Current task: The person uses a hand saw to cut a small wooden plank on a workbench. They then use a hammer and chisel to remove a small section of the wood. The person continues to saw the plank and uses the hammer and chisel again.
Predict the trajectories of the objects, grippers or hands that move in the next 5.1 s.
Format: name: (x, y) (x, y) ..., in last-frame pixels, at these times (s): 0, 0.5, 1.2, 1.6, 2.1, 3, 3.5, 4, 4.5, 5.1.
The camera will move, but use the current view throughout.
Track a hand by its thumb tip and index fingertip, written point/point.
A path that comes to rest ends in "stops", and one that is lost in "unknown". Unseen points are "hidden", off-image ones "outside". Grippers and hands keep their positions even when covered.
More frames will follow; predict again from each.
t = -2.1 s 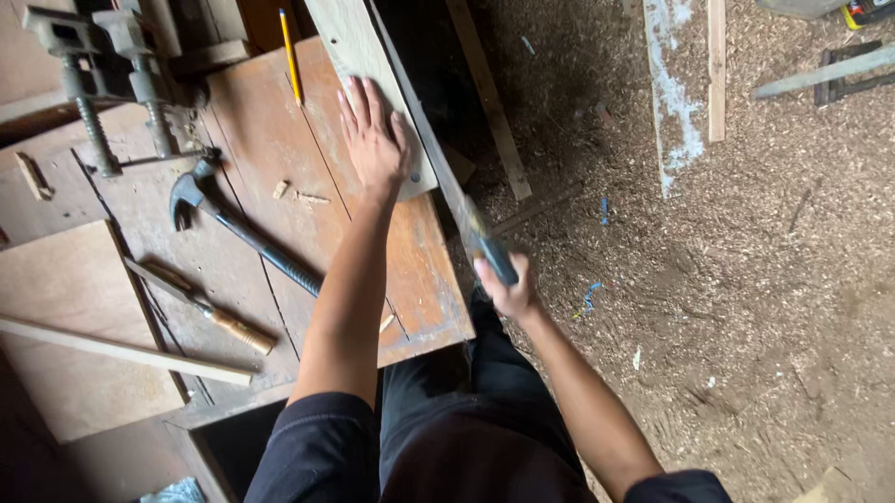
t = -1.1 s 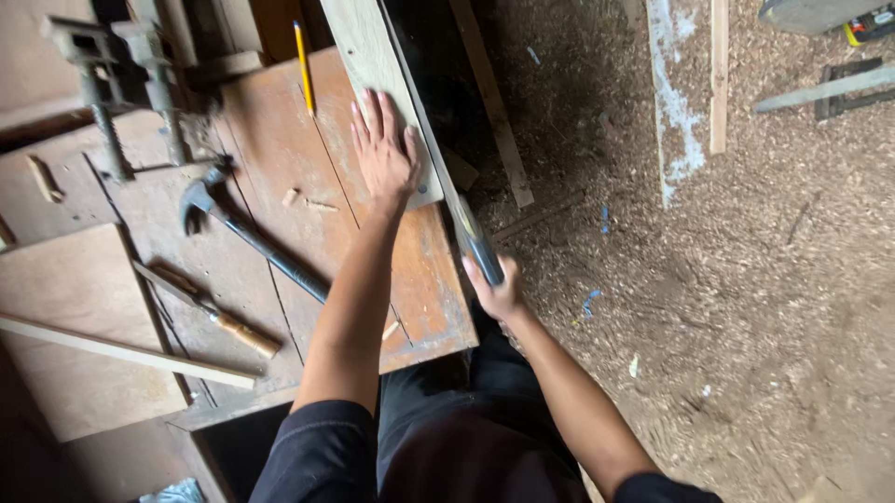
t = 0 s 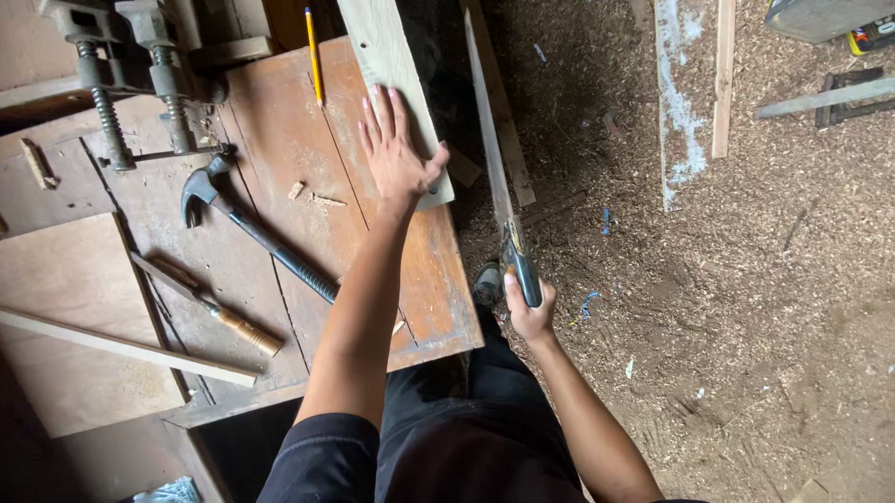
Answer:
hand saw with black and orange handle: (496, 175) (469, 187) (446, 109) (449, 90) (458, 147) (456, 171) (509, 127) (512, 138) (472, 156) (450, 174)
left hand: (448, 138)/(388, 85) (419, 135)/(392, 90) (424, 138)/(399, 96) (426, 138)/(397, 98) (424, 134)/(398, 92) (418, 131)/(392, 93) (443, 141)/(391, 91) (439, 164)/(389, 106) (422, 146)/(390, 106) (421, 145)/(391, 106)
right hand: (509, 278)/(508, 284) (493, 299)/(492, 299) (467, 249)/(473, 263) (460, 224)/(467, 240) (460, 244)/(469, 256) (459, 256)/(466, 262) (501, 197)/(500, 201) (504, 262)/(500, 264) (479, 273)/(477, 275) (453, 255)/(461, 269)

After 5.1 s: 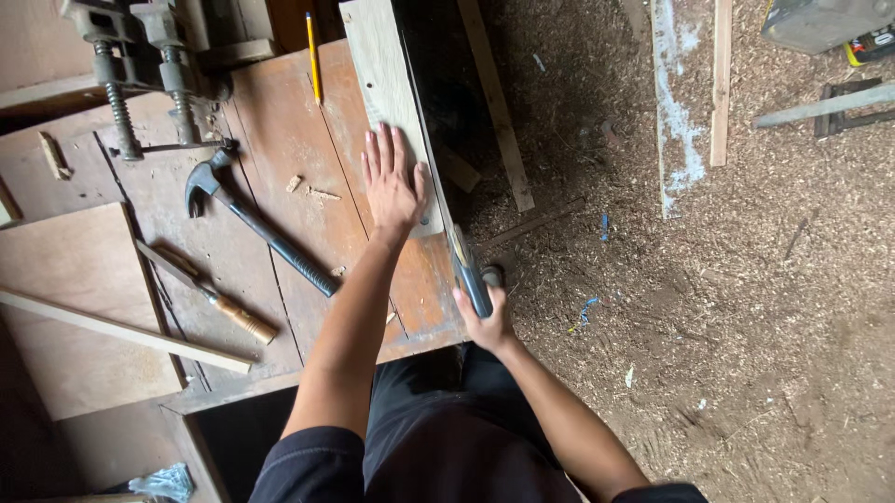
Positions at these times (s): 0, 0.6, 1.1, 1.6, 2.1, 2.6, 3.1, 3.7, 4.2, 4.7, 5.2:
hand saw with black and orange handle: (441, 196) (486, 208) (472, 191) (418, 205) (371, 191) stops
small pale wooden plank: (392, 116) (394, 108) (350, 184) (314, 261) (212, 399) (200, 394) (241, 355) (198, 386) (231, 355) (191, 339) (156, 356)
claw hammer with dark handle: (249, 219) (249, 219) (249, 219) (249, 219) (249, 219) (305, 219) (345, 197) (322, 192) (330, 245) (322, 259) (297, 267)
chisel with wooden handle: (208, 292) (208, 292) (208, 292) (208, 292) (208, 292) (208, 292) (208, 292) (208, 292) (208, 292) (177, 331) (150, 331)
long thin wooden strip: (112, 328) (112, 328) (112, 328) (112, 328) (112, 328) (112, 328) (112, 328) (112, 328) (112, 328) (28, 398) outside
left hand: (420, 162)/(392, 125) (450, 176)/(393, 122) (372, 240)/(355, 200) (343, 313)/(327, 289) (304, 391)/(265, 398) (308, 404)/(289, 403) (315, 391)/(282, 384) (322, 391)/(308, 384) (338, 360)/(259, 349) (270, 365)/(196, 362) (183, 400)/(159, 406)
right hand: (447, 270)/(454, 284) (492, 274)/(495, 276) (483, 296)/(488, 304) (424, 303)/(437, 292) (367, 312)/(364, 289) (329, 267)/(342, 248) (369, 254)/(385, 243) (344, 254)/(361, 257) (367, 308)/(378, 307) (362, 320)/(375, 316) (337, 327)/(350, 321)

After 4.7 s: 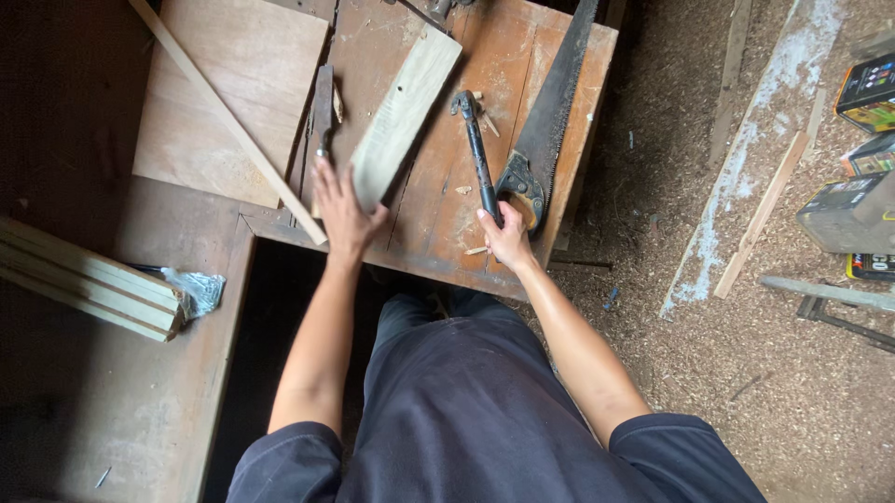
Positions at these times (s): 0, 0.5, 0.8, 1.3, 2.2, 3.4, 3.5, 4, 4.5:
small pale wooden plank: (403, 120) (374, 114) (374, 114) (374, 114) (374, 114) (416, 114) (416, 103) (452, 68) (470, 72)
claw hammer with dark handle: (477, 154) (455, 148) (442, 144) (435, 148) (372, 202) (524, 172) stops
chisel with wooden handle: (323, 142) (299, 131) (315, 139) (279, 163) (233, 237) (328, 161) (331, 144) (411, 72) (363, 60)
long thin wooden strip: (213, 101) (186, 107) (207, 44) stops
left hand: (381, 206)/(345, 161) (303, 187)/(282, 179) (311, 202)/(292, 192) (260, 162)/(251, 172) (200, 228)/(235, 241) (397, 146)/(388, 100) (400, 126)/(394, 81) (415, 85)/(414, 56) (388, 8)/(368, 46)
right hand: (479, 213)/(485, 219) (459, 205)/(466, 210) (446, 197)/(453, 201) (443, 204)/(449, 201) (404, 234)/(414, 240) (510, 225)/(510, 231) (510, 225)/(510, 234) (503, 218)/(502, 231) (500, 224)/(496, 225)

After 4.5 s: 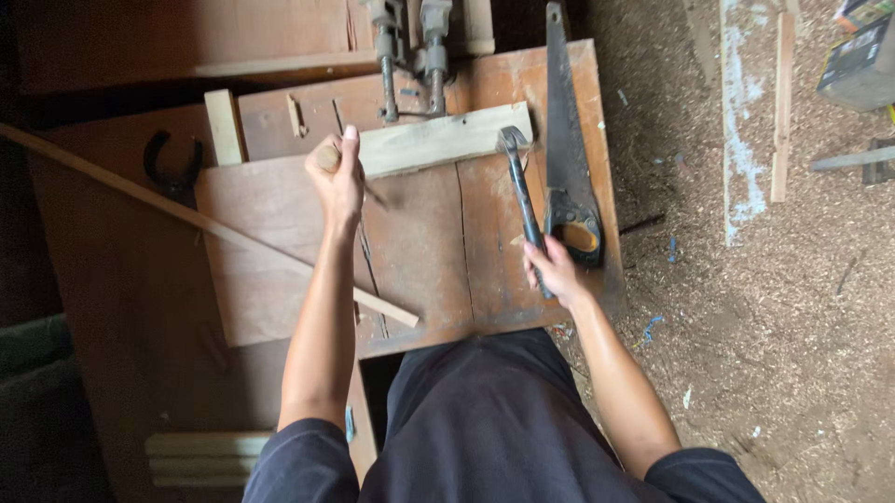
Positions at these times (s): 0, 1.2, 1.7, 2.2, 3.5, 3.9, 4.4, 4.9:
small pale wooden plank: (436, 141) (437, 150) (474, 181) (445, 144) (466, 155) stops
claw hammer with dark handle: (523, 196) (529, 199) (552, 182) (535, 192) (490, 185) (487, 184) (495, 192) (516, 174)
chisel with wooden handle: (350, 175) (336, 199) (362, 234) (343, 206) (392, 172) (402, 171) (383, 176) (422, 183)
left hand: (351, 129)/(348, 164) (396, 177)/(382, 140) (439, 233)/(409, 196) (400, 178)/(391, 136) (386, 156)/(384, 153) (406, 142)/(392, 158) (402, 163)/(395, 173) (439, 172)/(430, 184)
right hand: (525, 246)/(522, 248) (524, 250)/(528, 254) (536, 240)/(540, 243) (526, 247)/(529, 248) (494, 232)/(498, 242) (493, 229)/(497, 232) (494, 229)/(499, 235) (511, 229)/(526, 243)

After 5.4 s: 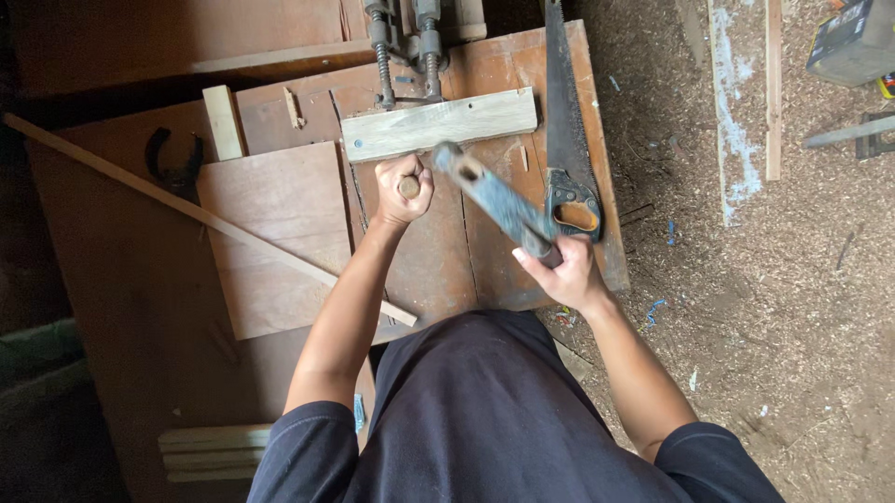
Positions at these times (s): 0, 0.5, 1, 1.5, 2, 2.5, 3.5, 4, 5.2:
claw hammer with dark handle: (496, 203) (454, 223) (476, 210) (462, 204) (458, 211) (461, 200) (463, 221) (453, 211) (457, 199)
chisel with wooden handle: (408, 183) (406, 179) (410, 177) (403, 167) (402, 165) (400, 163) (400, 166) (399, 164) (392, 159)
left hand: (428, 169)/(416, 180) (428, 160)/(417, 177) (435, 165)/(433, 168) (426, 155)/(420, 159) (425, 141)/(411, 160) stops
right hand: (519, 252)/(524, 240) (492, 259)/(500, 263) (497, 256)/(506, 265) (491, 254)/(506, 268) (487, 253)/(496, 258) (497, 243)/(501, 248) (493, 259)/(493, 251) (491, 254)/(496, 258) (485, 247)/(500, 265)

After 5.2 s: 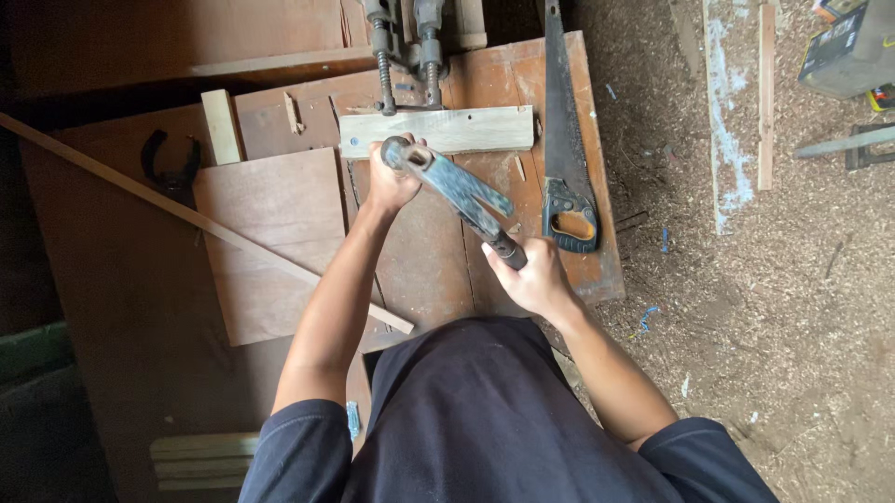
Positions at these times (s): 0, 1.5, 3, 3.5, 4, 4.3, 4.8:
claw hammer with dark handle: (461, 198) (467, 198) (496, 217) (476, 194) (484, 210) (493, 191) (479, 201)
chisel with wooden handle: (397, 158) (403, 155) (421, 157) stops
left hand: (428, 144)/(414, 161) (425, 145)/(410, 162) (450, 147)/(430, 163) (445, 153)/(434, 157) (452, 152)/(437, 161) (444, 147)/(439, 152) (438, 146)/(421, 156)

